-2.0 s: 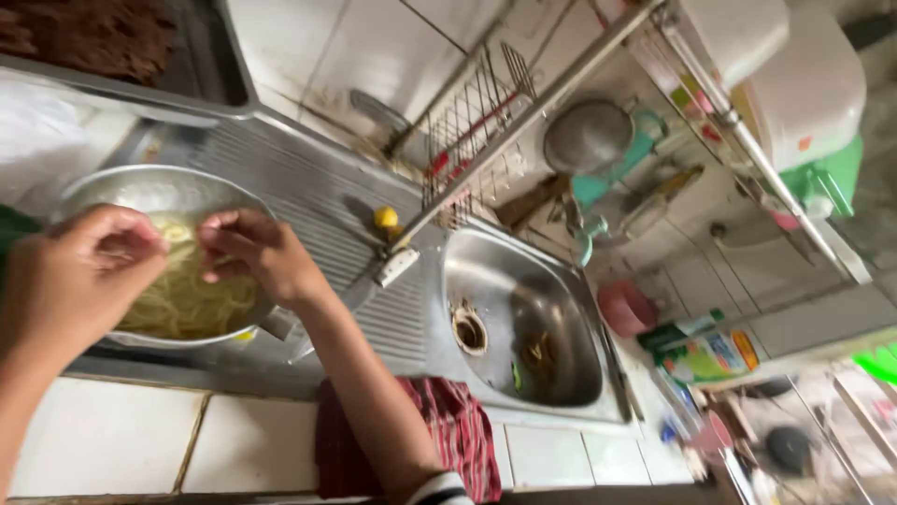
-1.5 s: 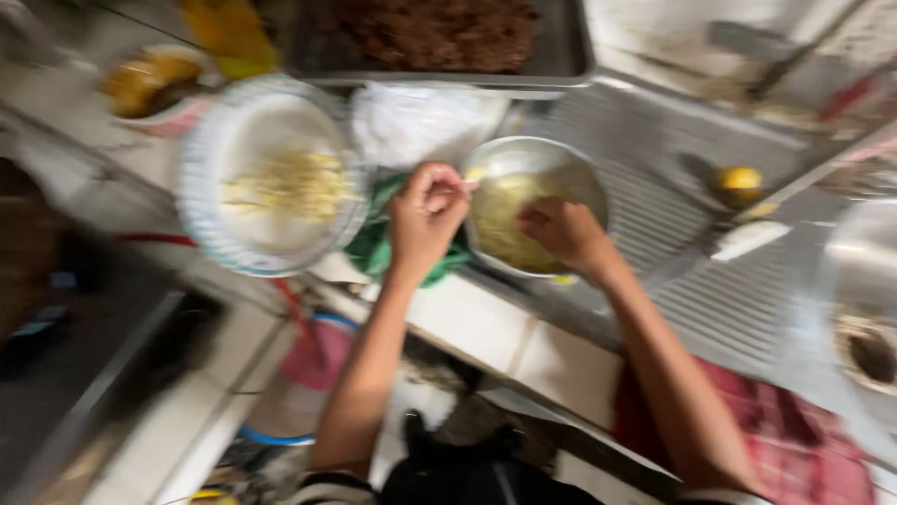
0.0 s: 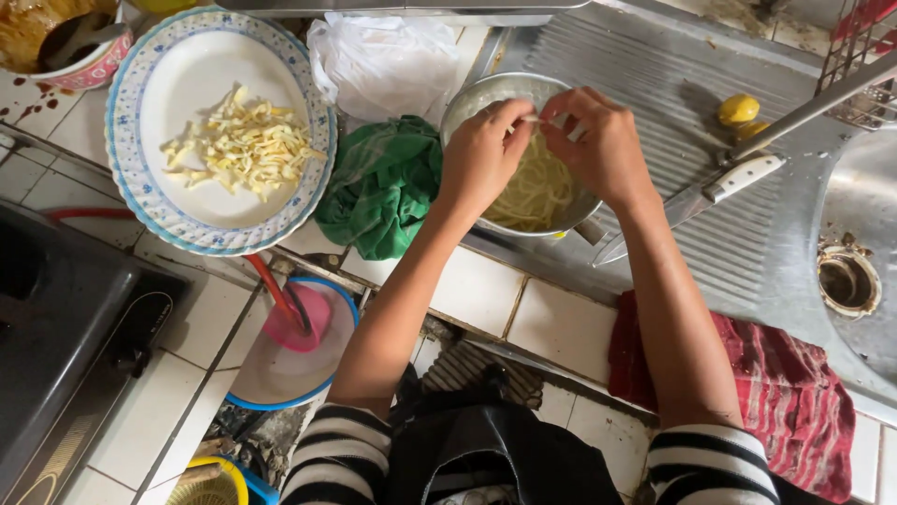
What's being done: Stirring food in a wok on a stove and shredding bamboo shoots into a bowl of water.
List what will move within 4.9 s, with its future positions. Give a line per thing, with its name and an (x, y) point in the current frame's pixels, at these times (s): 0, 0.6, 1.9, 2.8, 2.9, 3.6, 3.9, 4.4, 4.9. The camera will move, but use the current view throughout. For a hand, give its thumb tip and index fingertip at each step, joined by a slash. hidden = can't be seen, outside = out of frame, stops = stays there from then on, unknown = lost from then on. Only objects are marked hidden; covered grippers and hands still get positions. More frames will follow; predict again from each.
pale bamboo shoot strip: (534, 119) (499, 79) (514, 103) (506, 111) (507, 107) hidden hidden hidden hidden
left hand: (530, 124)/(527, 108) (503, 94)/(514, 90) (512, 111)/(499, 83) (499, 116)/(491, 101) (499, 114)/(498, 105) (453, 133)/(450, 123) (293, 123)/(286, 107) (438, 127)/(437, 114) (500, 111)/(516, 117)
right hand: (548, 126)/(548, 112) (522, 124)/(518, 112) (526, 107)/(523, 97) (518, 116)/(514, 109) (517, 117)/(514, 110) (516, 131)/(513, 130) (518, 156)/(507, 151) (516, 144)/(516, 139) (526, 139)/(524, 126)

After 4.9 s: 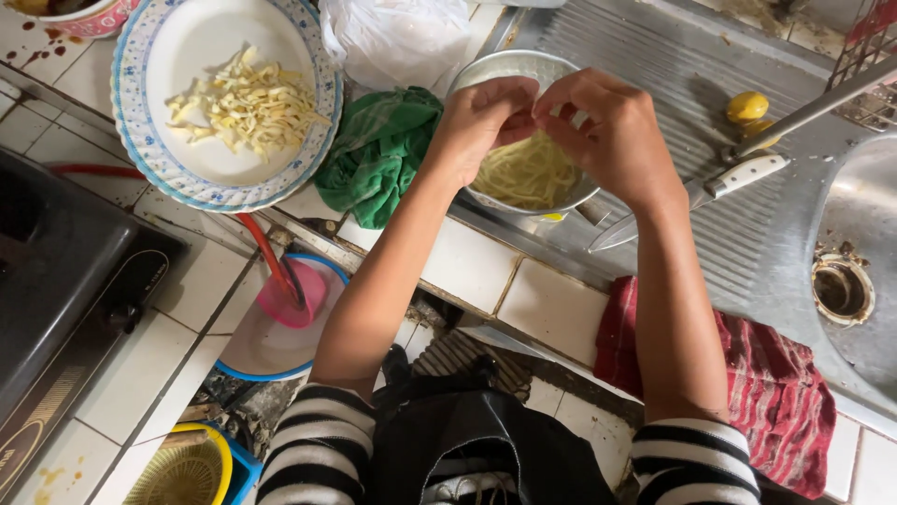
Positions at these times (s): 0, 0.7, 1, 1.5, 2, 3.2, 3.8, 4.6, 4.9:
pale bamboo shoot strip: (534, 112) (537, 96) (525, 95) (524, 87) (524, 98) hidden hidden hidden hidden
left hand: (521, 89)/(536, 97) (530, 115)/(530, 104) (514, 118)/(519, 88) (517, 88)/(518, 74) (517, 93)/(512, 78) (334, 84)/(311, 56) (540, 92)/(557, 97) (521, 81)/(535, 83) (516, 100)/(525, 96)
right hand: (548, 117)/(547, 103) (556, 89)/(555, 76) (538, 94)/(533, 84) (532, 91)/(524, 85) (541, 99)/(531, 104) (501, 131)/(501, 131) (566, 124)/(556, 110) (529, 131)/(534, 119) (557, 102)/(554, 94)

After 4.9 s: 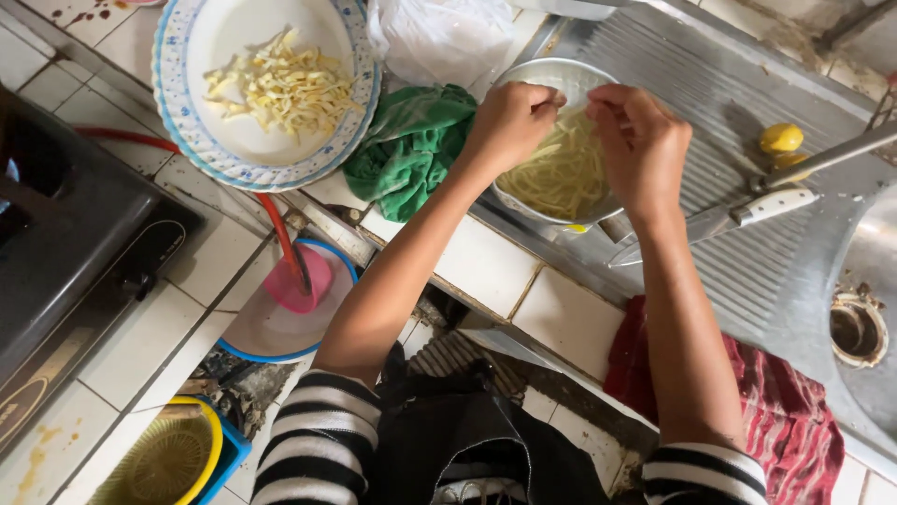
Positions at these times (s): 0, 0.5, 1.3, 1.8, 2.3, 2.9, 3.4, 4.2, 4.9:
pale bamboo shoot strip: (573, 107) (594, 89) (578, 97) (571, 107) (574, 97) (561, 104) (394, 86) hidden hidden
pale bamboo shoot strip: hidden hidden hidden hidden hidden hidden hidden (546, 116) (602, 97)
left hand: (553, 101)/(562, 97) (566, 108)/(591, 70) (571, 100)/(570, 87) (562, 108)/(560, 102) (559, 104)/(566, 98) (538, 95)/(544, 97) (381, 71)/(379, 62) (521, 107)/(525, 114) (586, 92)/(598, 82)
right hand: (596, 106)/(594, 97) (595, 97)/(604, 86) (584, 103)/(582, 95) (587, 107)/(579, 105) (579, 114)/(574, 90) (589, 116)/(586, 119) (564, 133)/(563, 128) (562, 111)/(561, 104) (615, 113)/(614, 110)

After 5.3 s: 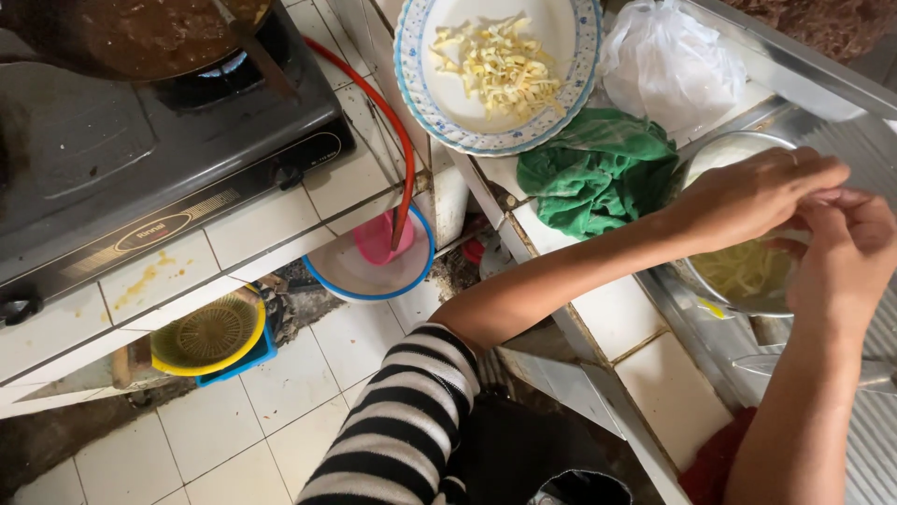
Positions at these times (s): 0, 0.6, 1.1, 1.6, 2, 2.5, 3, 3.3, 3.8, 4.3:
pale bamboo shoot strip: (799, 189) (797, 185) (795, 190) (788, 201) (764, 218) hidden hidden hidden hidden hidden
pale bamboo shoot strip: hidden hidden hidden hidden hidden hidden (776, 204) (764, 185) (777, 200) (751, 200)
left hand: (800, 199)/(813, 187) (790, 188)/(797, 177) (778, 190)/(784, 183) (777, 201)/(780, 199) (751, 213)/(749, 211) (599, 75)/(607, 59) (774, 194)/(768, 209) (760, 172)/(770, 171) (752, 202)/(763, 199) (745, 187)/(758, 190)
right hand: (822, 204)/(821, 203) (809, 193)/(807, 187) (814, 196)/(812, 192) (808, 202)/(803, 199) (800, 223)/(798, 211) (725, 237)/(716, 227) (792, 215)/(804, 204) (788, 214)/(795, 204) (814, 209)/(811, 197) (769, 223)/(767, 206)

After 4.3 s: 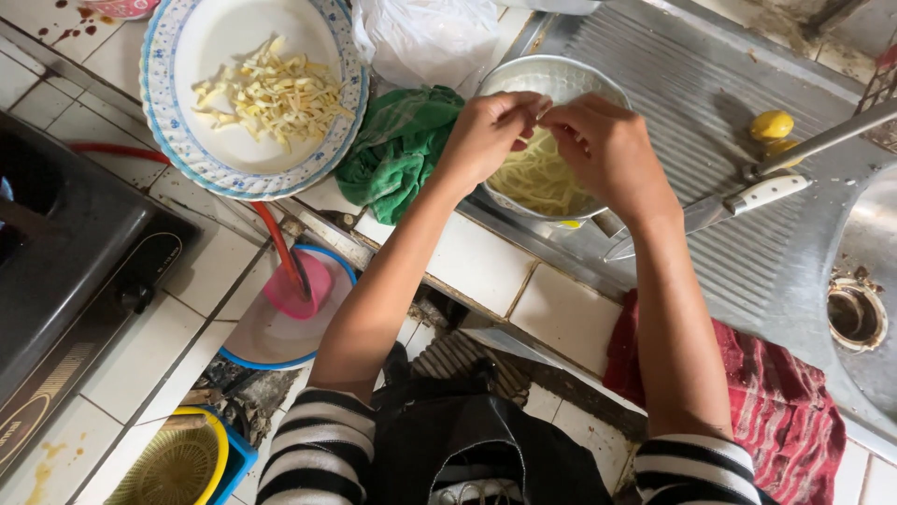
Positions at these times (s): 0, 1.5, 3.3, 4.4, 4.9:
pale bamboo shoot strip: (541, 115) (556, 95) hidden hidden hidden
right hand: (560, 130)/(549, 117) (560, 100)/(560, 91) (570, 132)/(574, 123) (563, 145)/(546, 126) (544, 155)/(542, 149)

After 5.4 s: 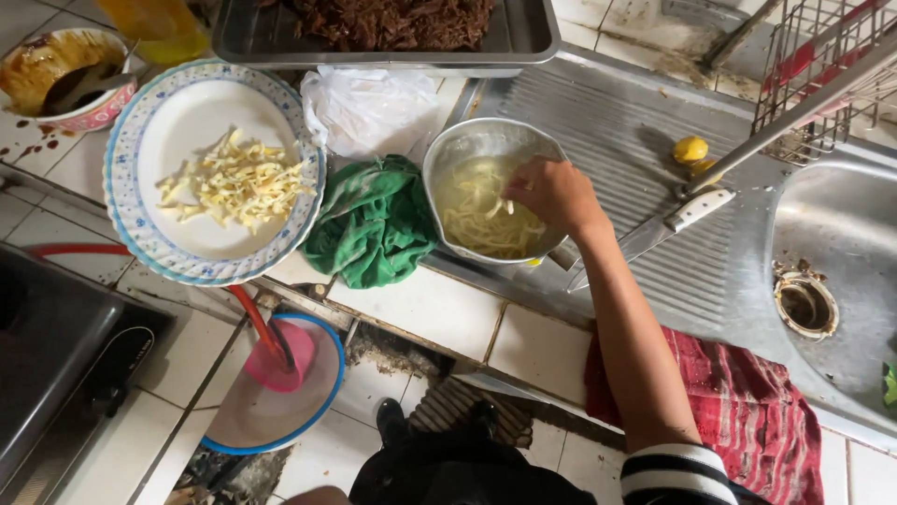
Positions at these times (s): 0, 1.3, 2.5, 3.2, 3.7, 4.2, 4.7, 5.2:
pale bamboo shoot strip: (507, 205) (517, 140) (502, 145) (502, 156) (511, 146) (502, 147) (511, 153) (507, 156)
left hand: (398, 458)/(416, 441) (492, 154)/(505, 141) (497, 152)/(492, 135) (498, 163)/(494, 148) (508, 158)/(505, 145) (496, 150)/(496, 144) (492, 158)/(492, 151) (474, 163)/(474, 157)
right hand: (505, 196)/(513, 190) (515, 150)/(508, 139) (507, 152)/(508, 143) (517, 154)/(510, 155) (519, 149)/(517, 141) (521, 164)/(520, 141) (524, 158)/(521, 153) (541, 150)/(538, 149)

